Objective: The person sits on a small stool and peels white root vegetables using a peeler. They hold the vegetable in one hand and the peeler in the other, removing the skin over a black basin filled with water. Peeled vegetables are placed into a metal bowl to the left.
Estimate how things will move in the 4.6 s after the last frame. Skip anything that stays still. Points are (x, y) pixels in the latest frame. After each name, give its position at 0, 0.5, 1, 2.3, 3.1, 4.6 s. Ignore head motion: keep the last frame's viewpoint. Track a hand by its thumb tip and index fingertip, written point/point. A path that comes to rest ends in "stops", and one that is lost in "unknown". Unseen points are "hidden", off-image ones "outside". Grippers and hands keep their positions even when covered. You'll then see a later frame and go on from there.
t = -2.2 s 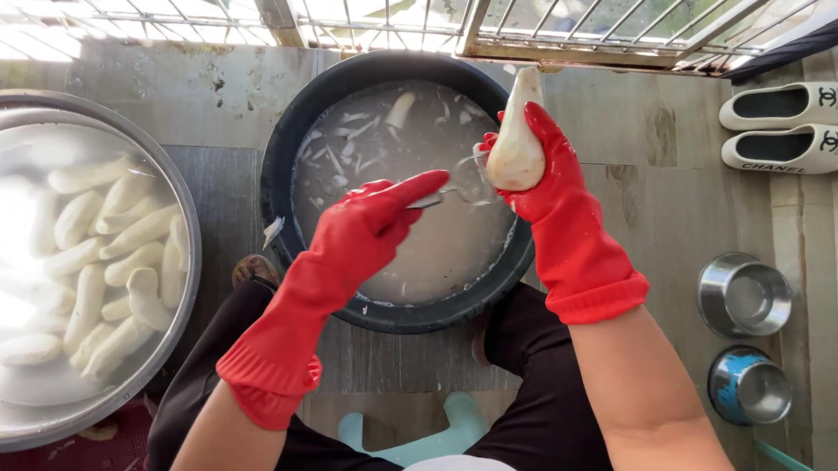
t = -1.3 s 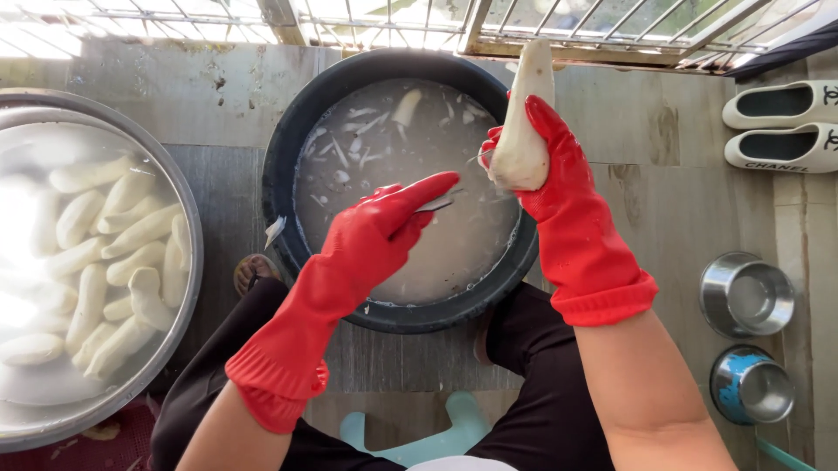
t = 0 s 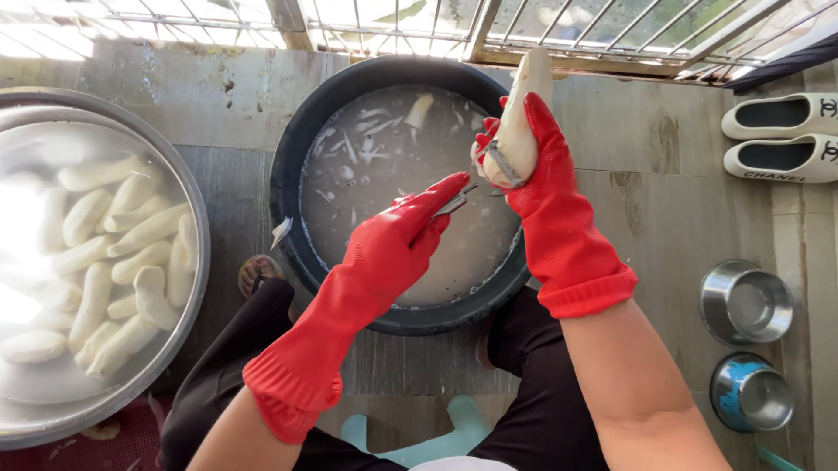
metal Y-shaped peeler: (469, 190) (472, 181) (454, 183) (482, 172) (480, 193) (468, 198)
thick tapered white root vegetable: (520, 123) (523, 117) (546, 115) (531, 128) (518, 131) (505, 140)
left hand: (448, 216)/(458, 180) (436, 207)/(460, 165) (422, 215)/(442, 175) (454, 203)/(465, 158) (440, 208)/(454, 182) (415, 207)/(452, 176)
right hand: (538, 122)/(505, 102) (547, 93)/(512, 103) (577, 89)/(534, 103) (570, 104)/(539, 98) (536, 120)/(509, 115) (508, 130)/(495, 130)

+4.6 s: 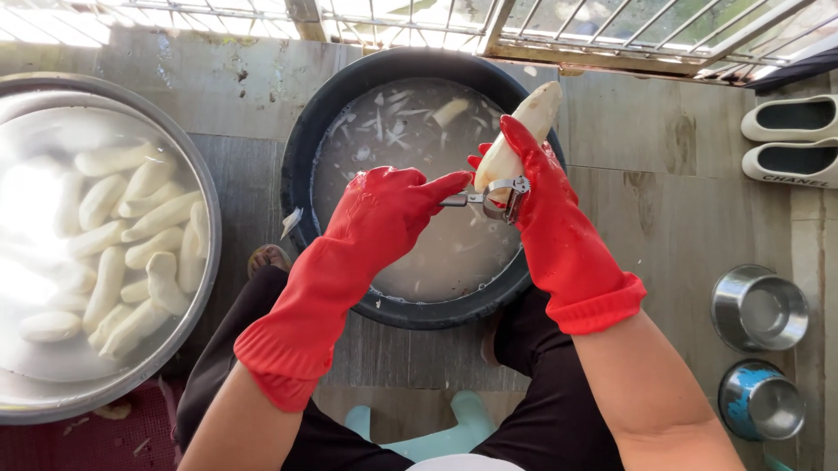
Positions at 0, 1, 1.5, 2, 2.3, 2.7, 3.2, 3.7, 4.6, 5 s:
metal Y-shaped peeler: (477, 199) (471, 204) (409, 152) (421, 200) (408, 200) (369, 184) (376, 187) (370, 185) (373, 191) (430, 226)
thick tapered white root vegetable: (516, 141) (511, 139) (507, 158) (481, 202) (467, 227) (473, 245) (474, 246) (479, 250) (484, 251) (476, 244)
left hand: (423, 206)/(462, 176) (425, 211)/(456, 180) (386, 181)/(397, 150) (400, 153)/(374, 190) (387, 147)/(371, 176) (354, 138)/(343, 161) (362, 145)/(354, 162) (363, 139)/(338, 167) (367, 141)/(348, 168) (421, 162)/(394, 190)
right hand: (519, 132)/(506, 131) (514, 142)/(498, 129) (529, 134)/(498, 143) (502, 191)/(464, 195) (485, 249)/(448, 201) (495, 285)/(442, 219) (484, 292)/(441, 214) (487, 297)/(448, 220) (496, 285)/(457, 217) (486, 253)/(447, 229)

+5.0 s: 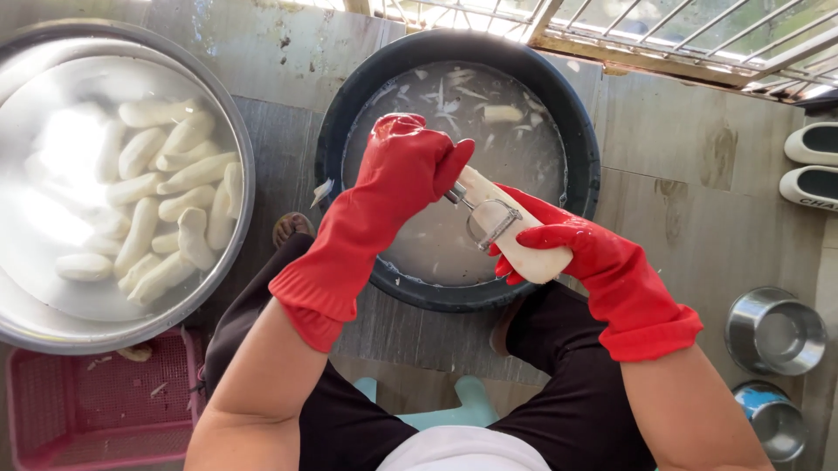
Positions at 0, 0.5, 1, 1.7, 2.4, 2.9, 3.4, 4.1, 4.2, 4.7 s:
metal Y-shaped peeler: (469, 205) (468, 185) (463, 173) (421, 144) (454, 109) (462, 151) (453, 183) (408, 134) (428, 140) (427, 139)
thick tapered white root vegetable: (513, 228) (528, 218) (535, 212) (552, 211) (496, 188) (505, 188) (491, 207) (519, 198) stops
left hand: (469, 141)/(437, 166) (456, 127)/(437, 153) (451, 117)/(426, 150) (399, 101)/(385, 134) (479, 139)/(460, 153) (435, 123)/(423, 153) (440, 123)/(422, 149) (381, 86)/(370, 120) (412, 97)/(393, 128) (405, 91)/(385, 129)
right hand: (524, 237)/(485, 211) (558, 203)/(506, 222) (567, 195)/(516, 220) (591, 189)/(535, 219) (542, 180)/(502, 185) (521, 209)/(494, 186) (507, 237)/(478, 198) (549, 202)/(506, 213) (546, 199)/(503, 214) (548, 206)/(504, 199)

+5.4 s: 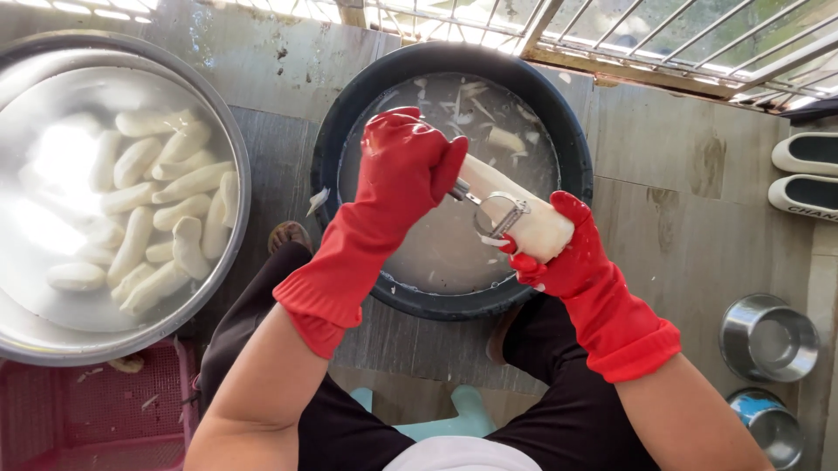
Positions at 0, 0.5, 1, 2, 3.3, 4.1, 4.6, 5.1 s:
metal Y-shaped peeler: (478, 203) (426, 148) (461, 184) (459, 196) (485, 160) (511, 150) (478, 168) (473, 180)
thick tapered white root vegetable: (513, 209) (526, 204) (514, 208) (557, 136) (555, 137) (574, 125) (587, 128) (572, 132)
left hand: (463, 144)/(433, 166) (396, 102)/(385, 136) (451, 122)/(428, 155) (448, 209)/(442, 202) (466, 182)/(461, 165) (487, 173)/(486, 159) (462, 189)/(461, 183) (460, 189)/(456, 177)
right hand: (563, 207)/(517, 221) (566, 194)/(510, 224) (546, 188)/(504, 226) (581, 119)/(547, 126) (590, 123)/(546, 128) (603, 112)/(564, 102) (613, 112)/(589, 109) (593, 114)/(567, 116)

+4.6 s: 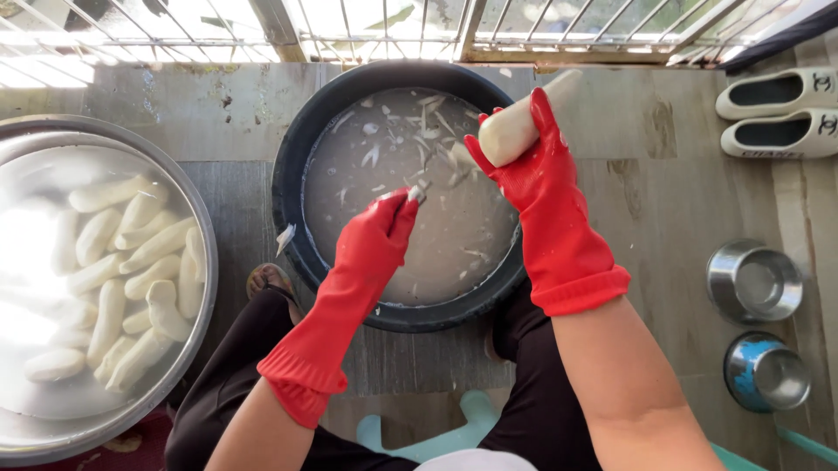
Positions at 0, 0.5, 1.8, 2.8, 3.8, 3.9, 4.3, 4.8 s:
metal Y-shaped peeler: (426, 181) (424, 193) (407, 128) (359, 197) (354, 204) (355, 201) (396, 224) (409, 242)
thick tapered white root vegetable: (522, 123) (509, 130) (439, 132) (446, 178) (415, 216) (410, 225) (413, 239) (425, 265)
left hand: (413, 204)/(414, 198) (412, 204)/(408, 193) (392, 157)/(393, 142) (341, 217)/(346, 211) (343, 228)/(340, 211) (350, 222)/(346, 202) (398, 249)/(390, 241) (431, 257)/(418, 266)
right hand: (541, 104)/(521, 104) (522, 109)/(503, 115) (408, 194)/(452, 125) (424, 194)/(452, 173) (423, 221)/(418, 212) (419, 208)/(409, 217) (428, 205)/(424, 228) (451, 261)/(451, 252)

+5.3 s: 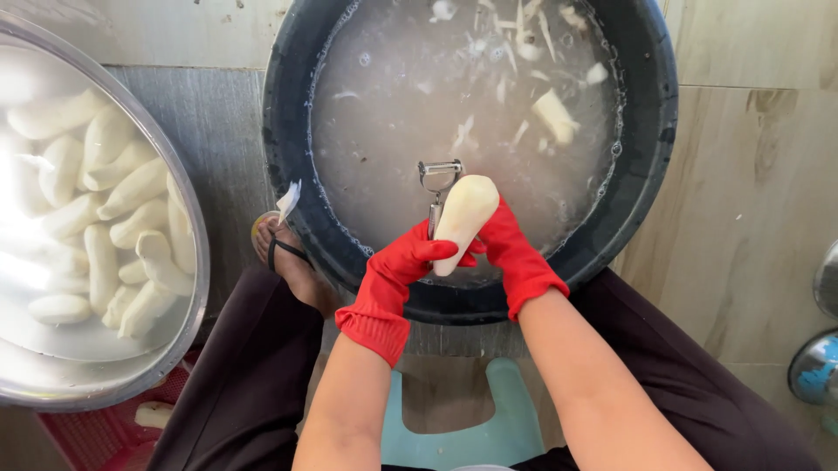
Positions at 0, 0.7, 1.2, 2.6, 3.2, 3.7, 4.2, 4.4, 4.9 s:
metal Y-shaped peeler: (437, 199) (427, 146) (138, 247) (207, 409) (245, 409) (305, 296) (310, 345) (261, 349) (277, 357)
thick tapered white root vegetable: (463, 220) (440, 155) (182, 214) (152, 214) stops
slender tapered white root vegetable: (155, 416) (155, 416) (155, 416) (230, 386) (253, 387) (341, 287) (456, 220) (471, 214) (497, 205)
pink plastic basket: (107, 429) (107, 429) (107, 429) (107, 429) (107, 429) (107, 429) (231, 404) (214, 407) (163, 430)
left hand: (467, 246)/(472, 227) (429, 202)/(411, 180) (188, 268)/(177, 263) (229, 400)/(224, 412) (275, 394)/(283, 395) (316, 339)/(310, 323) (306, 364)/(300, 339) (294, 376)/(289, 348) (278, 388)/(276, 370)
right hand: (476, 198)/(474, 190) (451, 213)/(478, 187) (441, 283)/(458, 254) (457, 293)/(472, 269) (451, 295)/(464, 271) (410, 251)/(386, 239) (467, 198)/(474, 182) (469, 197)/(491, 181) (485, 203)/(515, 194)

